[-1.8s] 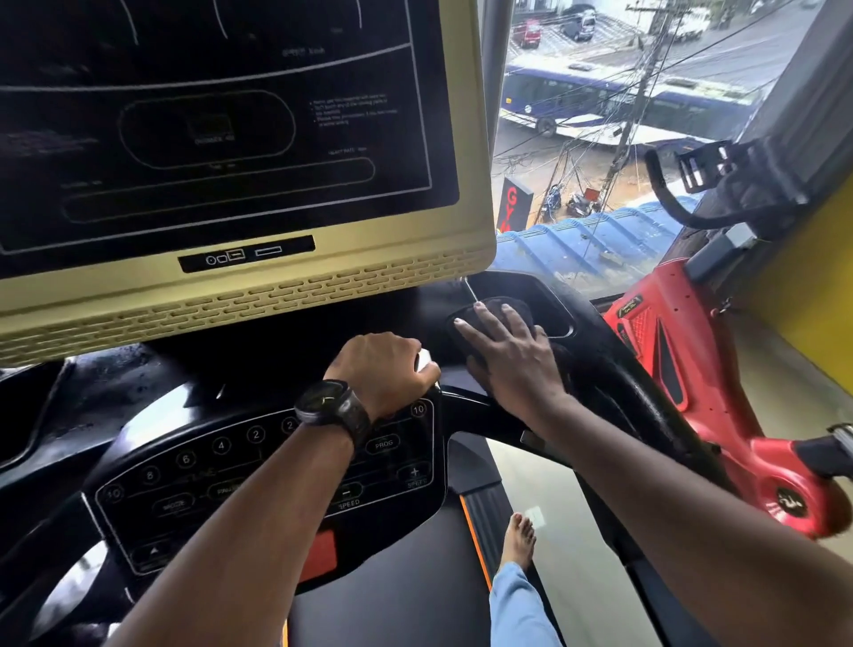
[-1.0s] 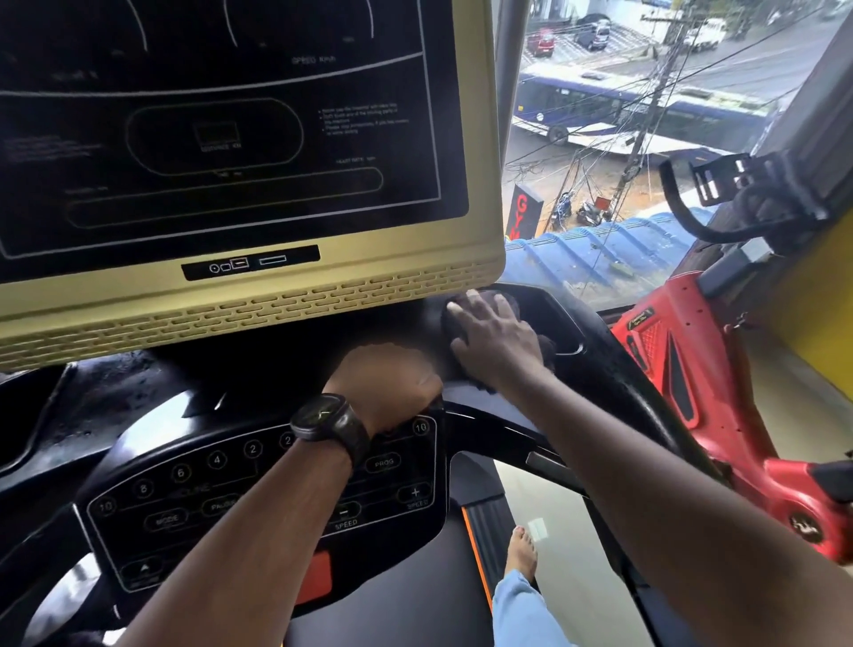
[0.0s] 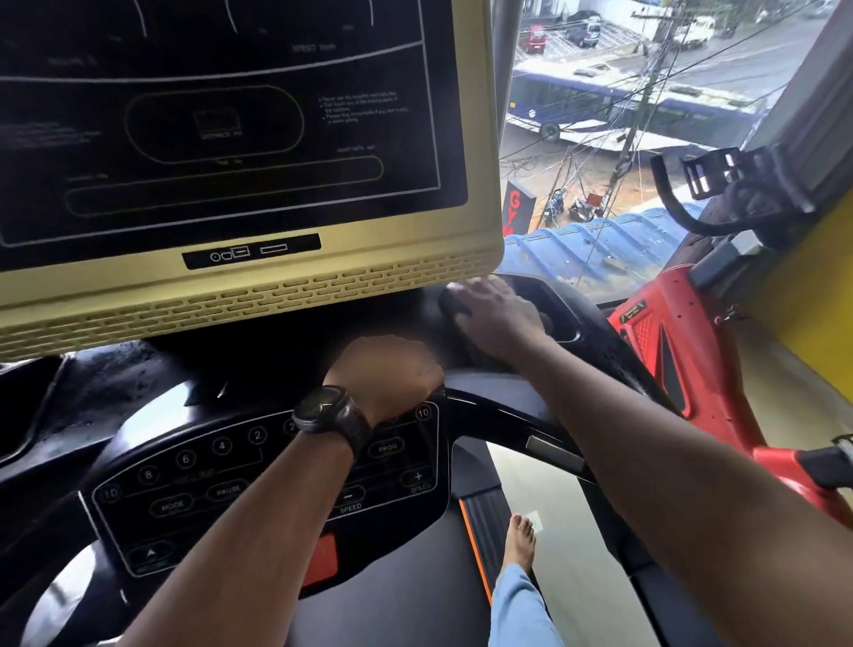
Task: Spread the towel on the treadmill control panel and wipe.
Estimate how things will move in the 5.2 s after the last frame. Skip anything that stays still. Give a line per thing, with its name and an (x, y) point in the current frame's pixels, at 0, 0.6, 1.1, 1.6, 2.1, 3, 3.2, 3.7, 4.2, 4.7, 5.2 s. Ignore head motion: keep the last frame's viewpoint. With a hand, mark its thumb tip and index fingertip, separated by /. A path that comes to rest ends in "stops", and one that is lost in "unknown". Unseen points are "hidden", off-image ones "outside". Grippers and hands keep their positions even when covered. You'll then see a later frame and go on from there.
dark grey towel: (477, 312) (487, 327) (492, 320) (489, 321) (506, 330) (511, 359) (497, 356) (480, 352) (546, 364) (523, 339) (494, 313)
left hand: (440, 360)/(415, 369) (438, 358)/(417, 371) (437, 359)/(415, 371) (436, 357)/(416, 369) (441, 362)/(416, 373) (444, 365)/(419, 373) (444, 366)/(420, 373) (459, 376)/(424, 370) (457, 378)/(421, 377) (455, 375)/(424, 377) (458, 377)/(428, 358)
right hand: (462, 313)/(456, 290) (464, 323)/(454, 298) (468, 308)/(465, 291) (462, 314)/(457, 297) (472, 365)/(456, 342) (530, 396)/(501, 397) (515, 400)/(494, 397) (497, 389)/(494, 381) (554, 398)/(533, 404) (511, 365)/(491, 335) (460, 292)/(463, 299)

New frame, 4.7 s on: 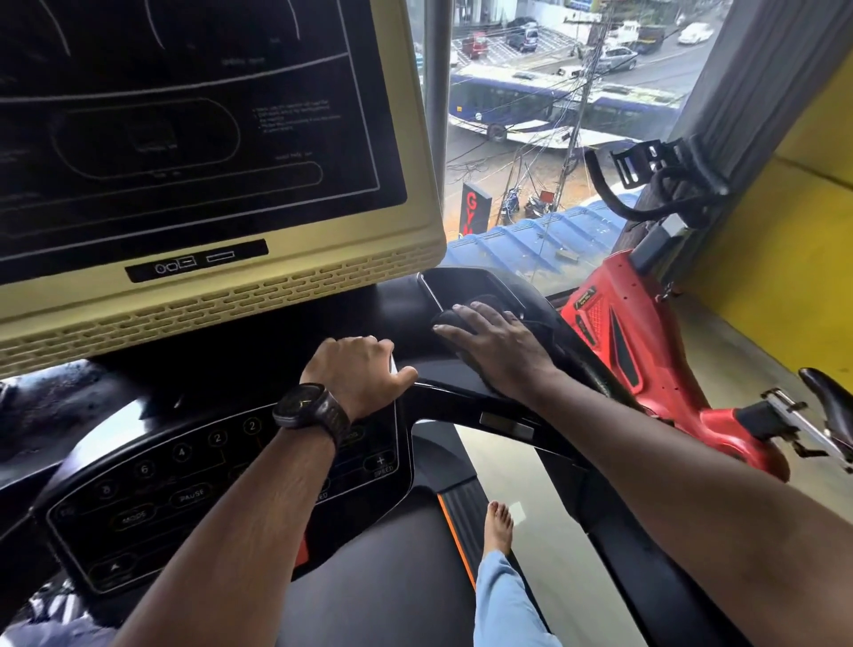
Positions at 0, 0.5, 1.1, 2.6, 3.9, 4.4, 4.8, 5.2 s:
dark grey towel: (472, 326) (445, 304) (473, 321) (543, 327) (522, 298) (511, 310) (464, 299) (440, 317)
left hand: (409, 364)/(380, 369) (411, 364)/(384, 351) (410, 366)/(386, 359) (437, 362)/(421, 337) (436, 357)/(426, 322) (436, 359)/(425, 325) (435, 356)/(421, 326) (433, 356)/(417, 336)
right hand: (463, 350)/(442, 325) (410, 287)/(415, 294) (462, 358)/(445, 328) (517, 311)/(526, 287) (496, 294)/(506, 281) (487, 321)/(482, 295) (457, 291)/(456, 274) (418, 314)/(435, 289)

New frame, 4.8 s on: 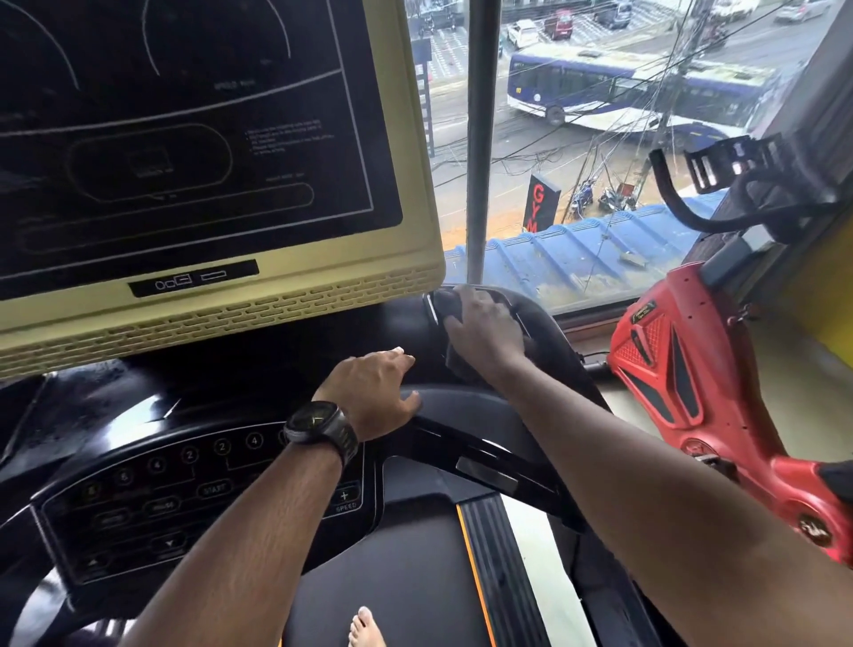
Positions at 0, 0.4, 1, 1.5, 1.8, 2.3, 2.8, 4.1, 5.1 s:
dark grey towel: (464, 326) (440, 341) (530, 309) (506, 303) (506, 306) (507, 287) (489, 286) (441, 339) (461, 341)
left hand: (419, 389)/(413, 352) (415, 389)/(407, 363) stops
right hand: (455, 317)/(459, 298) (414, 338)/(440, 310) (482, 321)/(464, 292) (476, 323)/(447, 307) (468, 337)/(466, 340) (481, 335)/(475, 338) (478, 333)/(469, 326) (426, 333)/(444, 310) (443, 329)/(444, 318)

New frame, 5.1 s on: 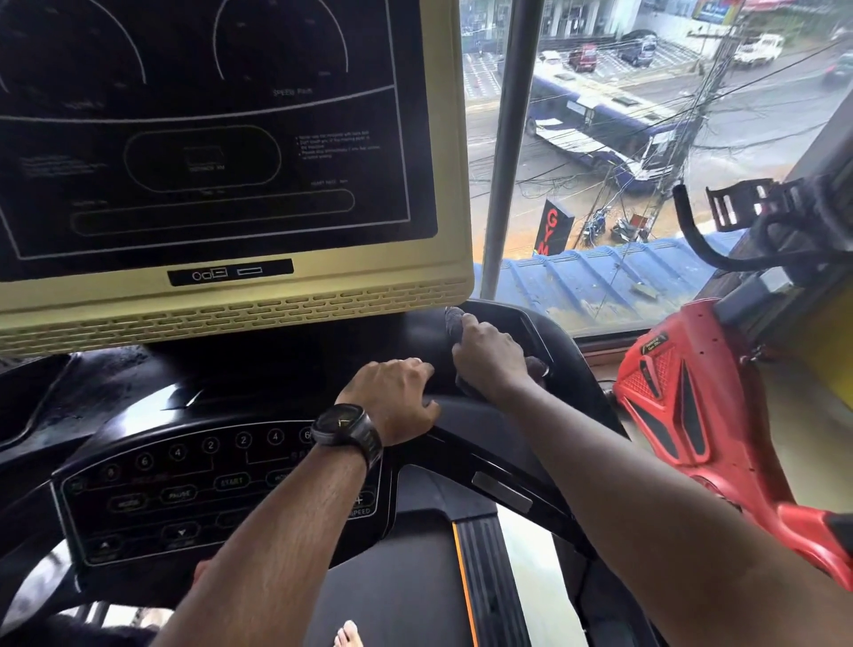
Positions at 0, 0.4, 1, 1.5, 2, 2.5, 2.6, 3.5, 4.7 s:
dark grey towel: (482, 356) (460, 351) (492, 359) (518, 360) (510, 307) (523, 303) (530, 306) (477, 353) (487, 344)
right hand: (466, 342)/(467, 331) (453, 332)/(461, 323) (495, 355)/(492, 358) (508, 374)/(473, 357) (502, 343)/(496, 345) (510, 354)/(499, 345) (509, 355)/(503, 350) (467, 346)/(469, 332) (487, 348)/(480, 341)

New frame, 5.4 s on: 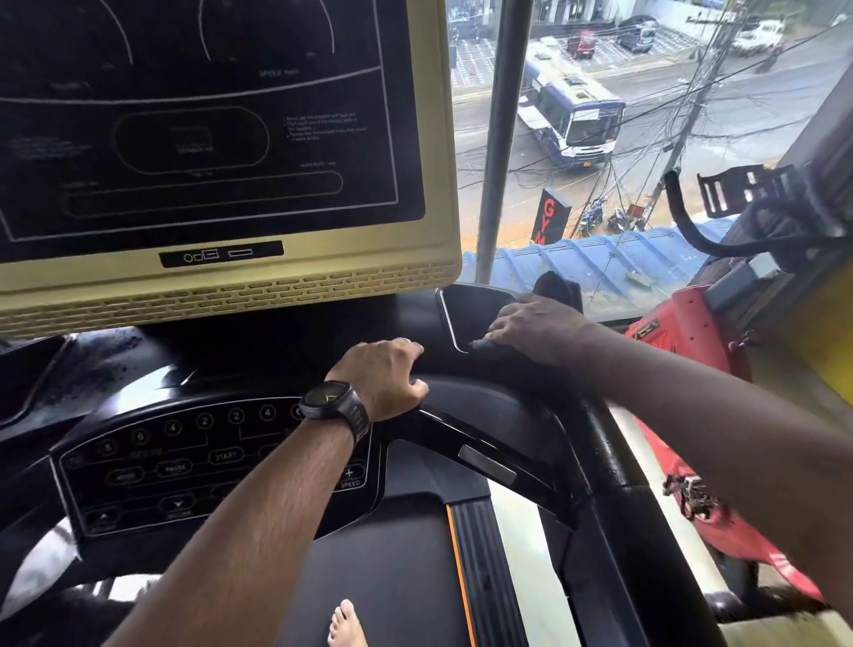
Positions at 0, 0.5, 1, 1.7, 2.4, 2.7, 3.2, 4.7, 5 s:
dark grey towel: (549, 302) (497, 281) (529, 292) (490, 314) (457, 327) (482, 338) (516, 289) (493, 352) (494, 353)
right hand: (509, 340)/(478, 340) (503, 330)/(497, 326) (491, 339)/(490, 332) (503, 312)/(501, 306) (454, 321)/(448, 317) (480, 344)/(450, 312) (501, 332)/(487, 334) (476, 377)/(462, 331) (468, 399)/(449, 346)

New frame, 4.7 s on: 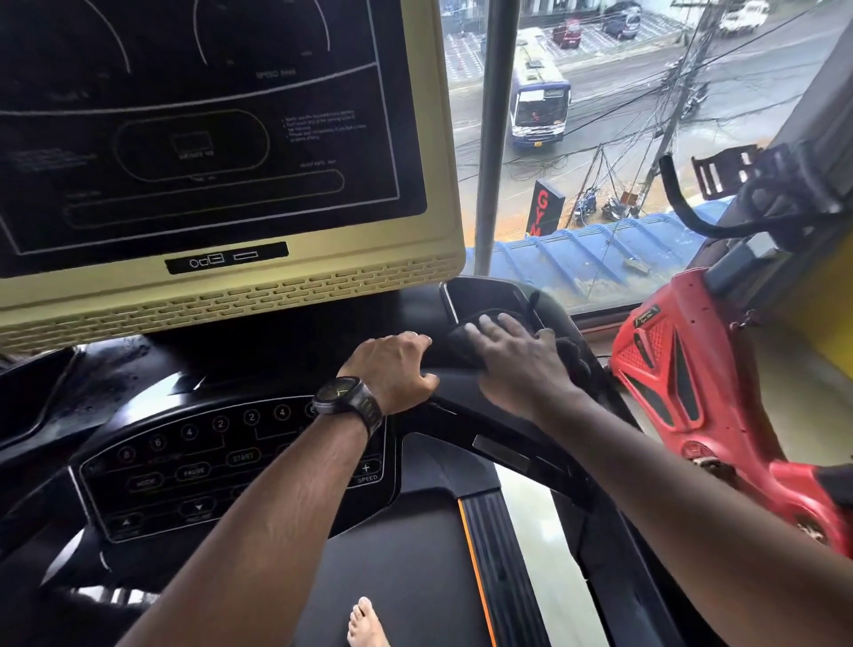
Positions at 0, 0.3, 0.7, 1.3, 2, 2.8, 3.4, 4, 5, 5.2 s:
dark grey towel: (501, 341) (502, 343) (498, 343) (516, 356) (546, 337) (552, 309) (537, 300) (572, 325) (595, 354) (579, 366)
left hand: (431, 373)/(428, 338) (430, 377)/(426, 347) (431, 376)/(426, 350) (434, 375)/(438, 336) (464, 377)/(457, 321) (475, 380)/(467, 318) (477, 379)/(471, 320) (480, 376)/(476, 322) (481, 378)/(486, 329) (482, 383)/(494, 333)
right hand: (485, 368)/(469, 323) (479, 390)/(457, 338) (483, 368)/(469, 330) (488, 391)/(477, 350) (514, 362)/(522, 321) (524, 318)/(545, 289) (521, 297)/(527, 273) (541, 313)/(559, 304) (564, 335)/(588, 321) (530, 368)/(546, 331)

